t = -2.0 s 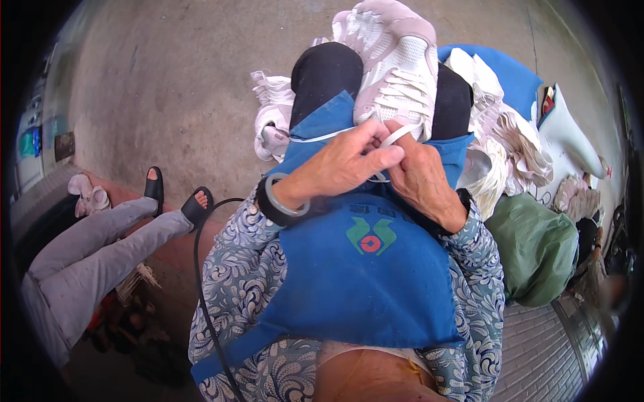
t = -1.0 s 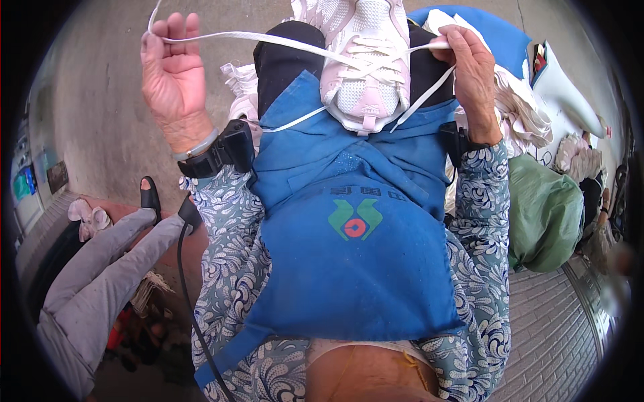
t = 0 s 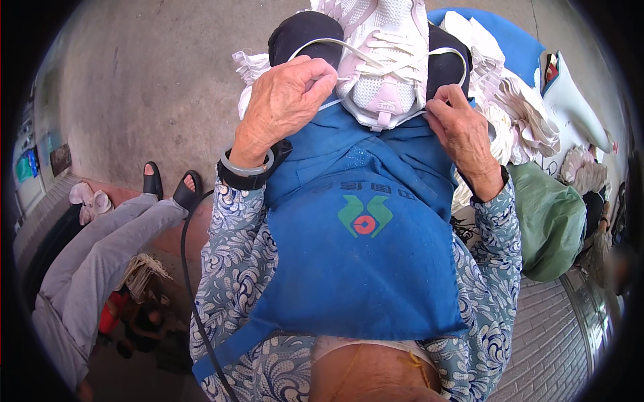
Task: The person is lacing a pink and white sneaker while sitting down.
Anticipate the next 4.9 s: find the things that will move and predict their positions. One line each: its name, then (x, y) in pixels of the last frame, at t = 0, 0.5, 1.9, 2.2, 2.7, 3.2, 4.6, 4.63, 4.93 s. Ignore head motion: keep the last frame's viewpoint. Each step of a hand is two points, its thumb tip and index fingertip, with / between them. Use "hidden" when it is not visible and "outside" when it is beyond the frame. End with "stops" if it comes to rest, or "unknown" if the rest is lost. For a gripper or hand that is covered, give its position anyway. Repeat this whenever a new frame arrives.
white shoelace: (388, 62) (385, 63) (387, 65) (388, 63) (389, 61) (395, 59) stops
left hand: (335, 77)/(329, 74) (341, 71)/(334, 71) (347, 77)/(346, 71) (349, 83)/(350, 64) (346, 85)/(359, 79) (367, 86)/(374, 74) (380, 56)/(362, 52) (383, 65)/(365, 57) (385, 63)/(375, 56)
right hand: (430, 114)/(432, 105) (447, 100)/(445, 90) (439, 98)/(439, 96) (426, 96)/(430, 90) (424, 101)/(429, 89) (419, 109)/(414, 88) (431, 44)/(428, 33) (428, 39)/(425, 29) (428, 29)/(429, 24)

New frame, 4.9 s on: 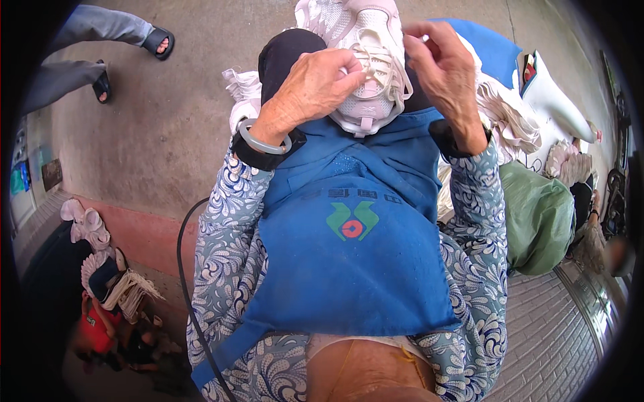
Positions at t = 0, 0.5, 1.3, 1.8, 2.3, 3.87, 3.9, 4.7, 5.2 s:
pink and white laced sneaker upper: (372, 70) (368, 71) (363, 71) (365, 70) (365, 70) (350, 52) stops
white shoelace: (376, 66) (368, 68) (371, 70) (373, 71) (369, 72) (345, 55) stops
left hand: (365, 75)/(356, 69) (358, 63)/(354, 71) (371, 20)/(370, 28) (373, 11)/(371, 19) (380, 16)/(378, 23) (323, 45)/(320, 37) stops
right hand: (402, 41)/(403, 37) (370, 91)/(393, 89) (383, 90)/(386, 82) (388, 107)/(396, 95) (370, 108)/(374, 96) (402, 46)/(398, 45) (402, 47)/(399, 44) (564, 367)/(564, 374) (518, 350)/(496, 349)

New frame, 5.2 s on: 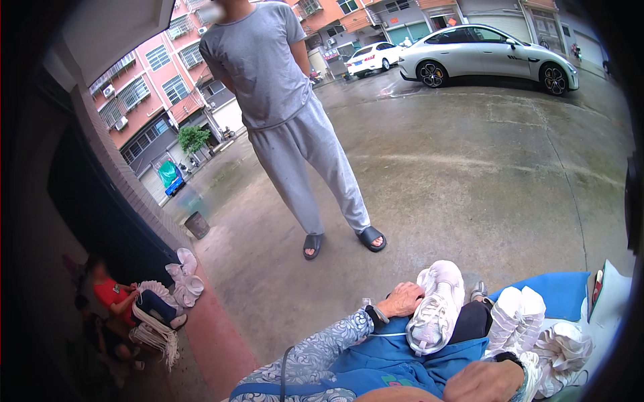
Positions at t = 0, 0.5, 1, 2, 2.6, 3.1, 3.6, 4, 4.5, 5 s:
pink and white laced sneaker upper: (437, 310) (436, 308) (432, 307) (430, 308) (432, 305) (432, 306) (432, 307) (432, 307) (431, 309) (428, 321)
white shoelace: (432, 312) (432, 312) (432, 312) (432, 312) (432, 312) (432, 312) (432, 312) (432, 312) (432, 312) (420, 329)
left hand: (424, 300)/(423, 294) (425, 300)/(424, 294) (421, 303)/(421, 294) (413, 303)/(417, 292) (411, 299)/(414, 292) (411, 299)/(412, 293) (414, 304)/(417, 292) (416, 300)/(420, 290) (414, 353)/(417, 345) (413, 367)/(405, 363)
right hand: outside (439, 342)/(455, 321) (445, 327)/(449, 313) (440, 327)/(449, 302) (442, 327)/(448, 301) (442, 330)/(448, 303) (443, 328)/(449, 302) (444, 328)/(450, 303) (449, 301)/(461, 290) (445, 308)/(438, 311)

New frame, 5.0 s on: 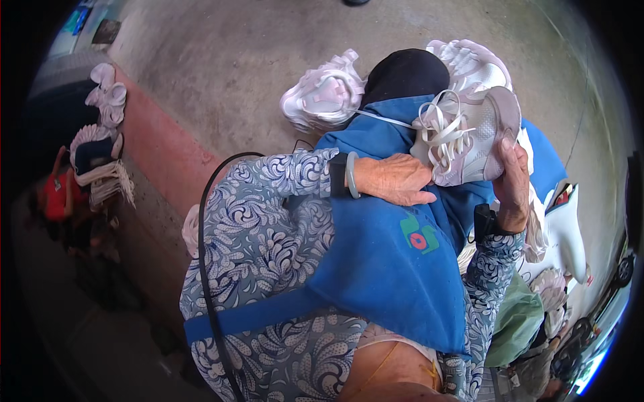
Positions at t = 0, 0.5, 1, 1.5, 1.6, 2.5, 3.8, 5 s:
pink and white laced sneaker upper: (468, 137) (469, 122) (340, 57) (356, 57) stops
white shoelace: (443, 133) (447, 114) hidden hidden hidden hidden hidden hidden
pink and white unlaced sneaker upper: (481, 76) (481, 76) (475, 106) (480, 110) (480, 111) (471, 112) (471, 116) (468, 116)
left hand: (433, 200)/(418, 183) (454, 170)/(449, 162) (292, 52)/(317, 51) (441, 123)/(462, 91) (452, 132)/(476, 102) (439, 129)/(464, 97) (439, 129)/(468, 100) (439, 123)/(461, 81)
right hand: (503, 138)/(486, 131) (504, 107)/(483, 94) (500, 102)/(482, 90) (481, 126)/(502, 111) (486, 128)/(502, 110) (475, 146)/(480, 139) (476, 147)/(498, 127) unknown

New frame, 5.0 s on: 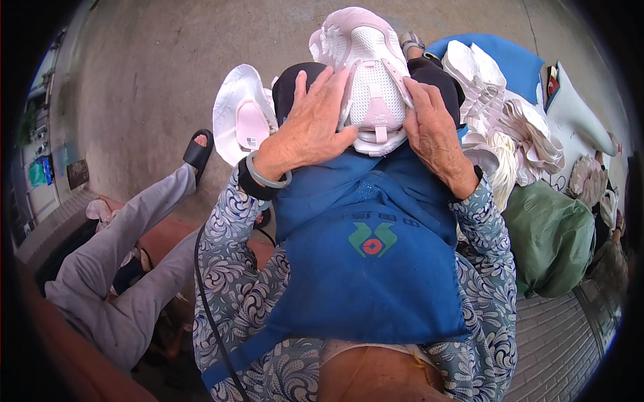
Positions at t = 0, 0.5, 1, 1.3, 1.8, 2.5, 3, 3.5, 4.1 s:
pink and white unlaced sneaker upper: (374, 92) (369, 86) (372, 79) (371, 79) (373, 76) (371, 82) stops
left hand: (348, 121)/(340, 66) (375, 33)/(344, 15) (381, 25)/(358, 18) (361, 46)/(341, 20) (375, 144)/(389, 104) (371, 137)/(367, 83) (325, 123)/(325, 104) (324, 137)/(321, 136) (323, 130)/(318, 133)

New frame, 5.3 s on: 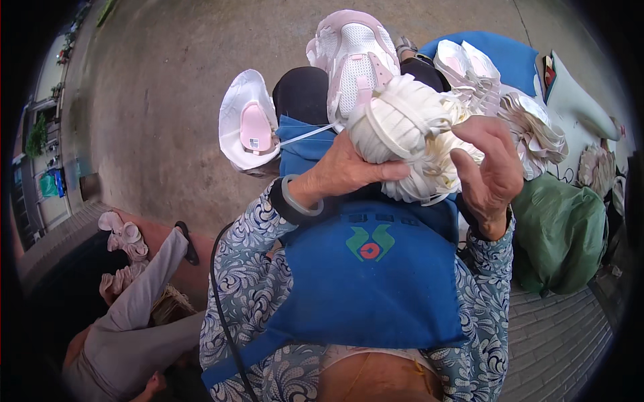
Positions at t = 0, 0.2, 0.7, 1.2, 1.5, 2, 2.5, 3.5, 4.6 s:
bundle of white shoelaces: (408, 131) (414, 145) (197, 241) (156, 308) (170, 331) (219, 345) (159, 333) (265, 104) (281, 203)
left hand: (405, 159)/(402, 108) (406, 194)/(419, 131) (421, 206)/(431, 145) (427, 202)/(442, 146) (440, 196)/(455, 141) (451, 187)/(459, 149) (434, 177)/(445, 152) (122, 91)/(118, 47) (451, 155)/(430, 116)
right hand: (447, 151)/(457, 122) (457, 139)/(462, 108) (471, 156)/(466, 143) (485, 146)/(483, 142) (500, 115)/(494, 104) (544, 79)/(543, 75) (594, 117)/(591, 118) (500, 112)/(495, 107) (516, 77)/(510, 62)

